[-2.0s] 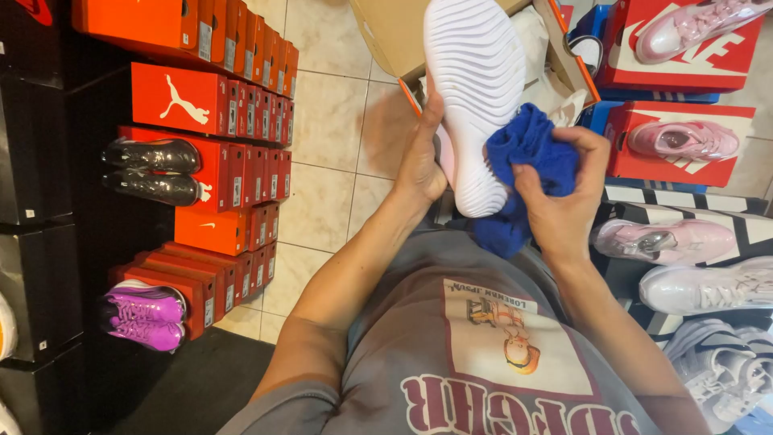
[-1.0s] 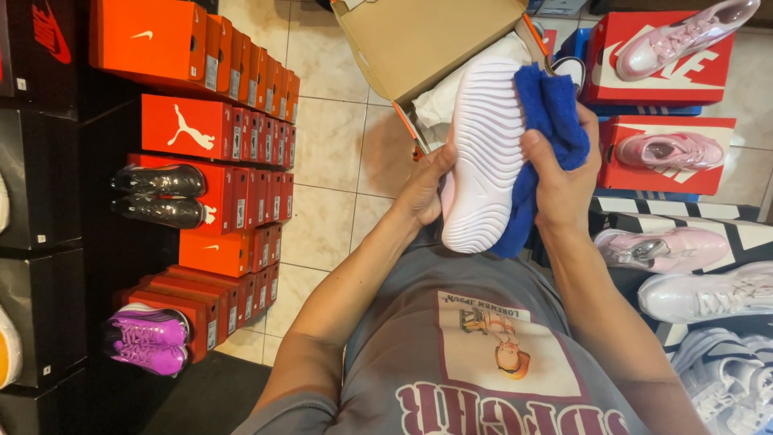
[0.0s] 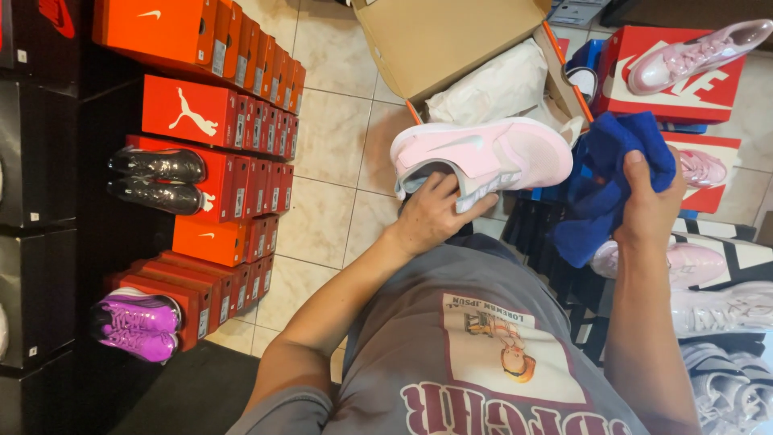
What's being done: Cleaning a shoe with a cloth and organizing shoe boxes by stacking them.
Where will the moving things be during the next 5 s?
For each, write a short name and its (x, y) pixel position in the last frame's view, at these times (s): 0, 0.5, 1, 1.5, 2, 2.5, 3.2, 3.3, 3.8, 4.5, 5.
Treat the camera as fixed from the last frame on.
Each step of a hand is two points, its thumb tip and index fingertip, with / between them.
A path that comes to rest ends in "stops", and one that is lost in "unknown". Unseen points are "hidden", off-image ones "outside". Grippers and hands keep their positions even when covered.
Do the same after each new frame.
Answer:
blue cloth: (608, 179) (620, 177) (607, 180) (615, 186) (607, 193) (599, 198) (552, 232) (550, 230) (579, 217) (506, 52) (684, 19)
pink sneaker with white sole: (481, 157) (483, 173) (360, 155) (522, 139) (506, 149) (506, 140) hidden hidden hidden hidden hidden
orange Nike shoe box: (483, 79) (483, 79) (483, 79) (483, 79) (483, 79) (483, 79) (507, 82) (492, 97) (464, 110) (446, 132) (455, 121)
left hand: (467, 193)/(495, 196) (474, 215)/(494, 212) (350, 184)/(346, 168) (516, 122)/(518, 106) (500, 127)/(488, 120) (407, 71)/(360, 66) (398, 108)/(404, 89) (417, 143)/(392, 140) (454, 177)/(452, 175) (451, 180)/(447, 164) (486, 185)/(425, 128)
right hand: (633, 153)/(641, 144) (661, 137)/(661, 144) (536, 197)/(527, 182) (548, 215)/(537, 179) (543, 214)/(540, 180) (609, 173)/(611, 143) (540, 190)/(541, 196) (531, 196)/(535, 196) (557, 177)/(569, 177) (509, 87)/(499, 58) (694, 53)/(710, 24)

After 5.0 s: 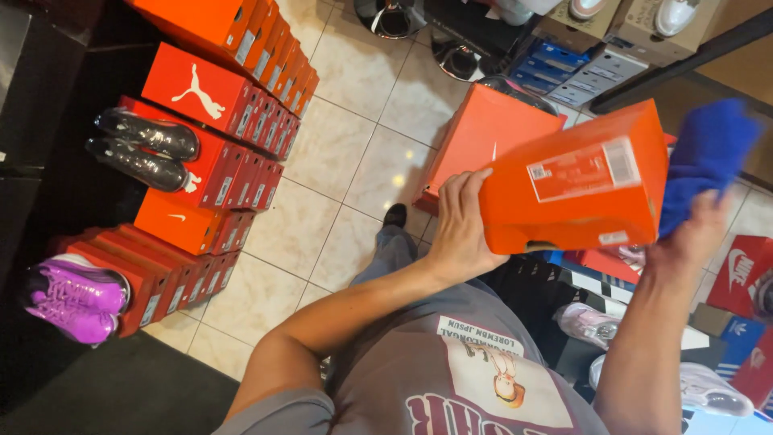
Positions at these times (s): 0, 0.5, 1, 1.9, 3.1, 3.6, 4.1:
blue cloth: (707, 157) (527, 147) (687, 143) (412, 301) hidden hidden (341, 308)
orange Nike shoe box: (574, 181) (514, 227) (537, 206) (312, 264) (146, 251) (126, 254) (126, 254)
left hand: (522, 240)/(488, 172) (466, 246)/(488, 243) (468, 264)/(433, 185) (358, 312)/(339, 304) (188, 254)/(198, 262) (213, 278)/(215, 273) (320, 303)/(318, 296)
right hand: (709, 187)/(723, 168) (531, 171)/(532, 146) (720, 138)/(701, 133) (388, 240)/(368, 246) unknown

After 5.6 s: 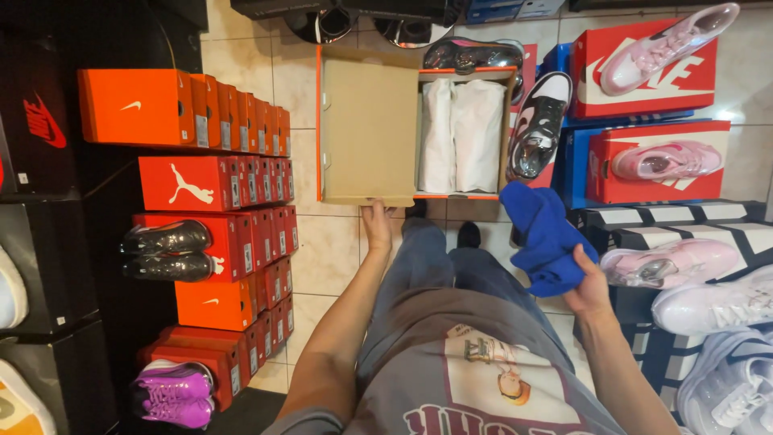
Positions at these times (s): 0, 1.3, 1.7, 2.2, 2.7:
blue cloth: (546, 238) (488, 119) (503, 115) (427, 195) (587, 211)
orange Nike shoe box: (441, 130) (463, 161) (417, 158) (394, 238) (438, 209)
left hand: (381, 195)/(371, 185) (435, 207)/(423, 193) (396, 216)/(354, 182) (410, 326)/(425, 315) (351, 297)/(292, 233)
right hand: (577, 242)/(566, 232) (464, 162)/(464, 128) (501, 146)/(502, 119) (433, 231)/(405, 202) (517, 157)/(498, 154)

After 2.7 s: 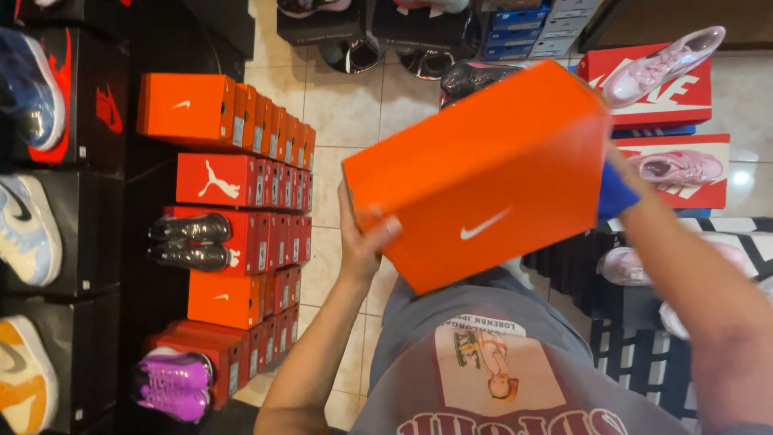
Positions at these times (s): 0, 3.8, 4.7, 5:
blue cloth: (614, 187) (474, 231) (351, 298) (332, 296)
orange Nike shoe box: (477, 179) (240, 325) stops
left hand: (401, 228)/(355, 173) (376, 314)/(389, 306) (340, 324)/(332, 335) (322, 307)/(308, 320)
right hand: (550, 138)/(531, 139) (475, 228)/(468, 214) (333, 304)/(324, 296) (317, 294)/(306, 281)

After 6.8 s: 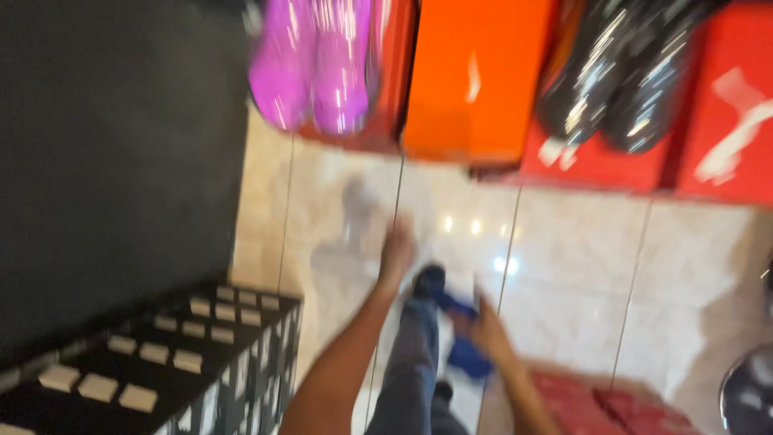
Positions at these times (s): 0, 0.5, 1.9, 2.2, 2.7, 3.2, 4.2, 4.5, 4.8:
blue cloth: (465, 338) hidden outside outside outside outside (446, 434) outside outside
left hand: (404, 237)/(409, 218) (376, 297)/(374, 289) outside outside outside outside (503, 145)/(436, 89) (446, 51)/(398, 39) (428, 65)/(395, 51)
right hand: (450, 311)/(463, 297) outside outside outside outside outside (450, 433)/(471, 408) unknown

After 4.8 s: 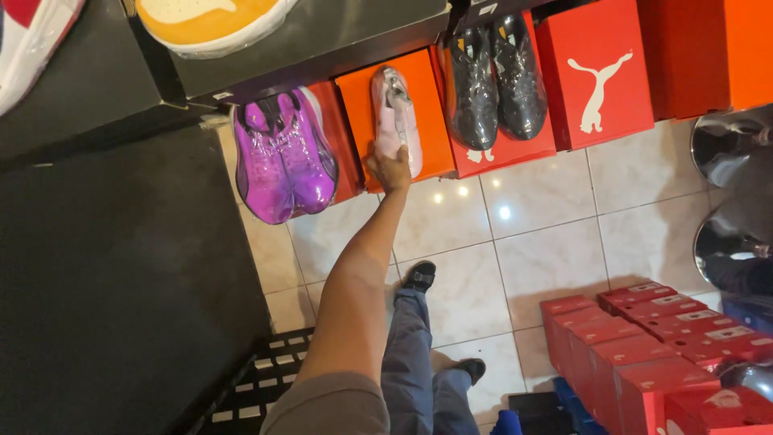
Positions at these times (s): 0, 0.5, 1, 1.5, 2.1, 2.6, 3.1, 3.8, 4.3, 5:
blue cloth: (497, 426) outside outside outside outside outside outside outside outside outside
plastic-wrapped pale pink sneaker: (396, 121) (367, 171) stops
black and white sneaker: outside outside outside outside outside outside outside outside (548, 434) (541, 430)
left hand: (404, 143)/(373, 138) (397, 197)/(366, 188) outside outside outside outside outside outside outside outside

